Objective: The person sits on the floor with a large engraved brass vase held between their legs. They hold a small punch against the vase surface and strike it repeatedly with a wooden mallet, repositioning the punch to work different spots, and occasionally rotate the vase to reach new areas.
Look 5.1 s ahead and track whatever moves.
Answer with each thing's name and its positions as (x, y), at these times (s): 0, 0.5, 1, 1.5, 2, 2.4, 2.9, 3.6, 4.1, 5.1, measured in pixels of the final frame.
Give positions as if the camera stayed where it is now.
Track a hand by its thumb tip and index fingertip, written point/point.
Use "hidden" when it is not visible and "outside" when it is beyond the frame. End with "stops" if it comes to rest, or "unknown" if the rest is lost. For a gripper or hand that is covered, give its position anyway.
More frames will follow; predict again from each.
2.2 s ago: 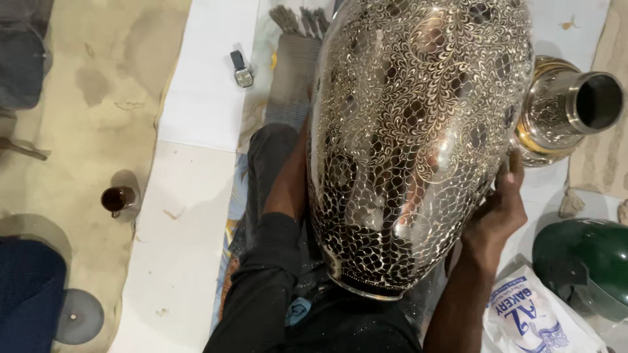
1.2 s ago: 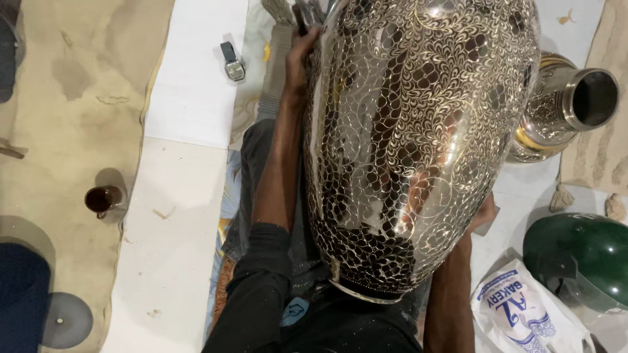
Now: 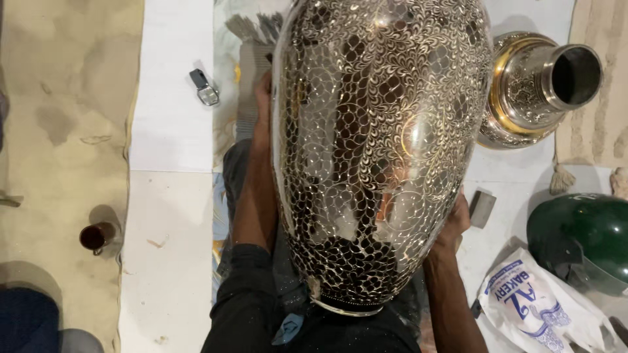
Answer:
large engraved brass vase: (378, 132) (376, 149) stops
small metal punch: hidden (256, 146) (216, 223) (334, 255) (340, 270) (331, 308) (329, 312) (320, 309) (319, 305) (311, 300)
wooden stick mallet: hidden (455, 220) (453, 205) (494, 229) (414, 235) (402, 231) (371, 262) (350, 293) (365, 283) (342, 278)
left hand: (275, 37)/(309, 38) (264, 137)/(242, 116) (231, 219)/(234, 218) (351, 271)/(352, 257) (342, 274)/(350, 260) (337, 277)/(356, 266) (327, 279)/(345, 272) (329, 280)/(331, 289) (321, 288)/(336, 276) (313, 275)/(327, 274)
right hand: (454, 172)/(428, 160) (425, 194)/(444, 174) (433, 224)/(447, 210) (421, 265)/(431, 244) (387, 272)/(397, 267) (415, 291)/(428, 279) (466, 325)/(466, 282) (476, 313)/(470, 300) (482, 310)/(491, 291) (469, 329)/(475, 309)

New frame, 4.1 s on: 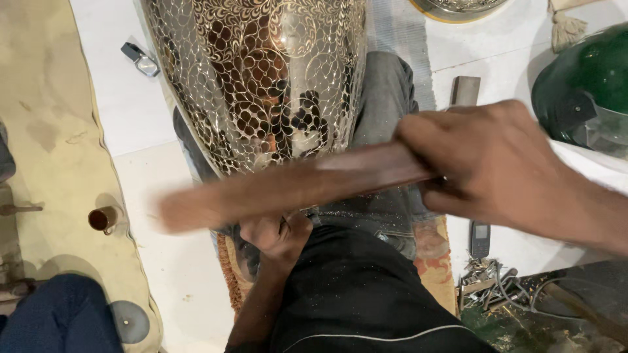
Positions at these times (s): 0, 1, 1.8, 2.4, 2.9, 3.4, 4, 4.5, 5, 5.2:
small metal punch: (284, 227) (284, 227) (286, 225) (266, 222) (276, 224) (278, 222) (272, 225) (269, 225) (268, 230) (267, 232)
wooden stick mallet: (299, 184) (257, 176) (296, 185) (345, 171) (286, 168) (258, 174) (234, 191) (245, 192) (189, 225) (201, 210)
left hand: (286, 212)/(292, 195) (283, 206)/(293, 200) (294, 201)/(298, 185) (281, 196)/(289, 185) (278, 196)/(286, 183) (276, 210)/(283, 191) (273, 209)/(280, 204) (278, 203)/(282, 205) (293, 200)/(283, 184) (293, 201)/(276, 182)
right hand: (433, 182)/(432, 155) (411, 200)/(407, 174) (417, 209)/(413, 175) (427, 205)/(435, 184) (394, 207)/(377, 170) (393, 206)/(371, 173) (378, 196)/(377, 180) (384, 207)/(378, 177) (373, 220)/(348, 188) (364, 209)/(353, 167)

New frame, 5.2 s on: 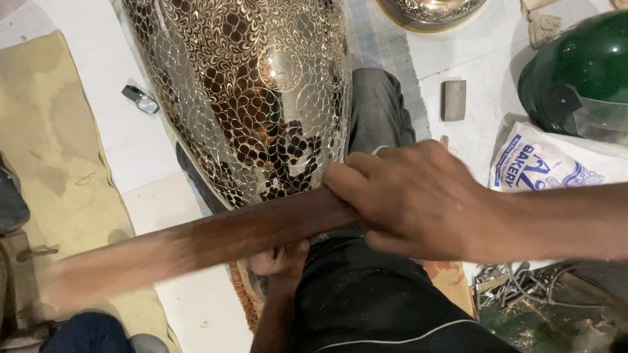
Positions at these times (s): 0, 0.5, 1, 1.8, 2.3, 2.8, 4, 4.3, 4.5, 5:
small metal punch: (276, 252) hidden hidden hidden hidden (260, 246) hidden hidden hidden hidden
wooden stick mallet: (211, 241) (192, 249) (192, 237) (183, 256) (202, 248) (237, 220) (183, 268) (170, 285) (202, 260) (218, 240)
left hand: (298, 219)/(280, 203) (296, 216)/(278, 204) (292, 215)/(275, 204) (291, 213)/(276, 206) (289, 211)/(276, 205) (274, 212)/(259, 209) (294, 242)/(271, 202) (285, 243)/(274, 202) (297, 221)/(263, 201) (283, 238)/(268, 195)
right hand: (366, 223)/(351, 185) (381, 217)/(358, 193) (369, 220)/(364, 193) (359, 224)/(346, 194) (355, 230)/(347, 193) (370, 218)/(352, 186) (322, 220)/(318, 191) (324, 230)/(306, 202) (331, 215)/(329, 190) (332, 229)/(312, 196)

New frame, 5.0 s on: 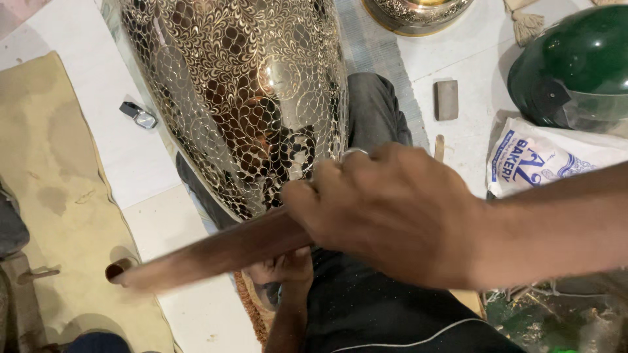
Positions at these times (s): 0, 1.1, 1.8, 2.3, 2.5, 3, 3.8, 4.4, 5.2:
small metal punch: hidden hidden hidden hidden hidden hidden hidden (275, 222) (280, 254)
wooden stick mallet: (226, 250) (176, 283) (178, 271) (181, 263) (180, 252) (198, 245) (189, 283) (338, 101) (264, 229)
left hand: (287, 245)/(269, 203) (313, 245)/(298, 211) (289, 225)/(259, 210) (285, 225)/(254, 211) (283, 225)/(252, 209) (283, 224)/(251, 210) (323, 235)/(308, 205) (275, 217)/(267, 209) (290, 231)/(275, 220)
right hand: (337, 233)/(316, 201) (340, 237)/(324, 209) (345, 233)/(325, 195) (355, 220)/(342, 194) (361, 212)/(339, 190) (365, 216)/(356, 194) (345, 212)/(342, 192) (366, 200)/(370, 181) (398, 208)/(380, 191)

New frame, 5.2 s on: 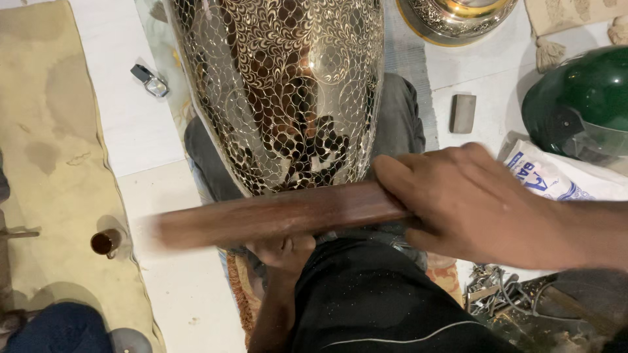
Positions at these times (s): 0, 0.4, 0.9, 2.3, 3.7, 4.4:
small metal punch: (286, 243) (283, 235) (287, 234) (290, 235) (283, 229) (283, 230)
wooden stick mallet: (280, 216) (281, 180) (267, 205) (276, 200) (290, 178) (241, 209)
left hand: (299, 221)/(285, 208) (291, 206)/(295, 199) (291, 210)/(292, 214) (293, 210)/(302, 195) (292, 202)/(288, 196) (289, 201)/(293, 212)
right hand: (419, 211)/(404, 192) (419, 202)/(384, 161) (394, 197)/(383, 178) (437, 197)/(410, 166) (407, 199)/(379, 160) (392, 192)/(369, 178)

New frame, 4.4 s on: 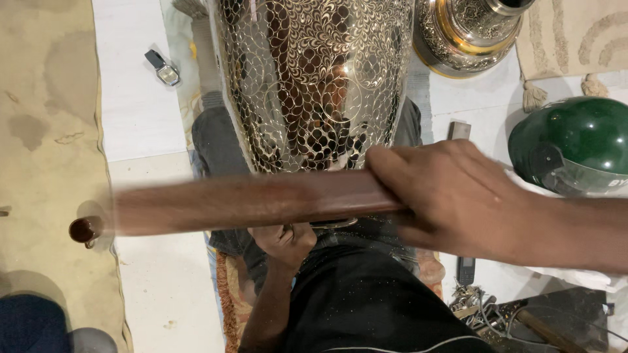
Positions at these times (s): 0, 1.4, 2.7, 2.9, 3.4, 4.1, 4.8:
small metal punch: (286, 231) (286, 224) stops
wooden stick mallet: (260, 201) (302, 178) (301, 181) (289, 157) (299, 184) (307, 176) (296, 163)
left hand: (294, 203)/(297, 214) (297, 201)/(314, 195) (304, 196)/(317, 187) (299, 197)/(318, 191) (298, 196)/(317, 190) (300, 193)/(312, 183) (299, 192)/(312, 179)
right hand: (409, 199)/(391, 183) (428, 205)/(416, 178) (414, 208)/(408, 181) (418, 212)/(410, 184) (424, 206)/(408, 175) (422, 200)/(411, 173) (426, 194)/(412, 167)

